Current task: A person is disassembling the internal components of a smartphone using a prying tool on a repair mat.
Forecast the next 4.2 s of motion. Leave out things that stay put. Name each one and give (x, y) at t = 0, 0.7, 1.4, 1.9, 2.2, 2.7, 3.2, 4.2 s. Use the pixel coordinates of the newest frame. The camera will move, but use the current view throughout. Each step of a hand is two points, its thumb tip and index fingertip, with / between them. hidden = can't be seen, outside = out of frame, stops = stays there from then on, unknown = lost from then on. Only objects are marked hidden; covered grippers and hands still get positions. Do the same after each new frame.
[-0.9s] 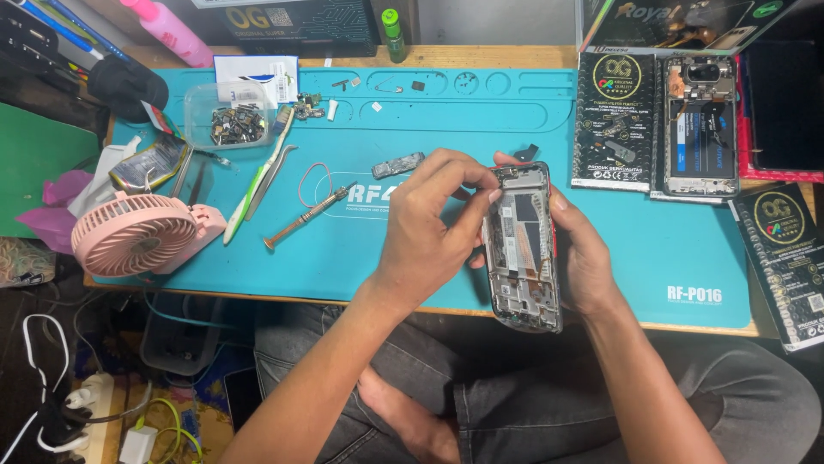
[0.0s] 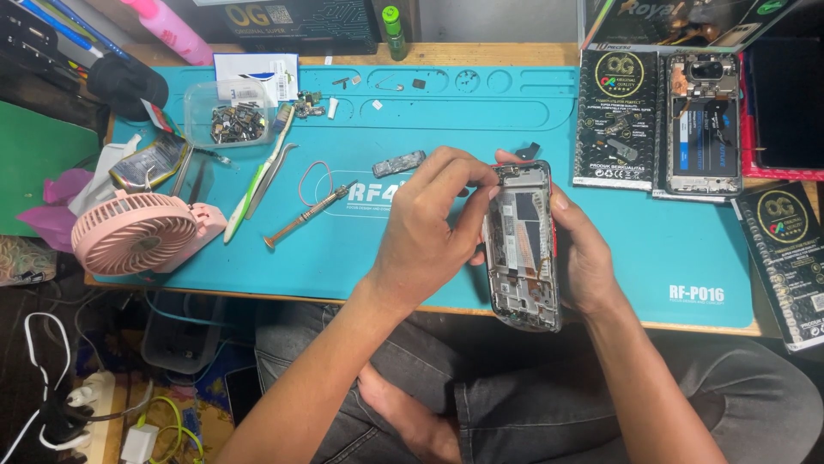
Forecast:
opened smartphone chassis: (524, 246) (523, 247) (523, 249) (522, 249) (520, 250) (524, 245) (523, 240) (537, 227)
left hand: (490, 184)/(491, 186) (490, 187)/(489, 188) (488, 190)/(482, 184) (489, 190)/(483, 180) (488, 190)/(481, 180) (482, 196)/(478, 186) (372, 128)/(375, 120) (469, 170)/(469, 176)
right hand: (551, 201)/(496, 162) (549, 203)/(494, 163) (540, 211)/(491, 164) (541, 212)/(492, 167) (540, 212)/(490, 171) (546, 202)/(490, 161) (554, 185)/(495, 157) (542, 199)/(501, 158)

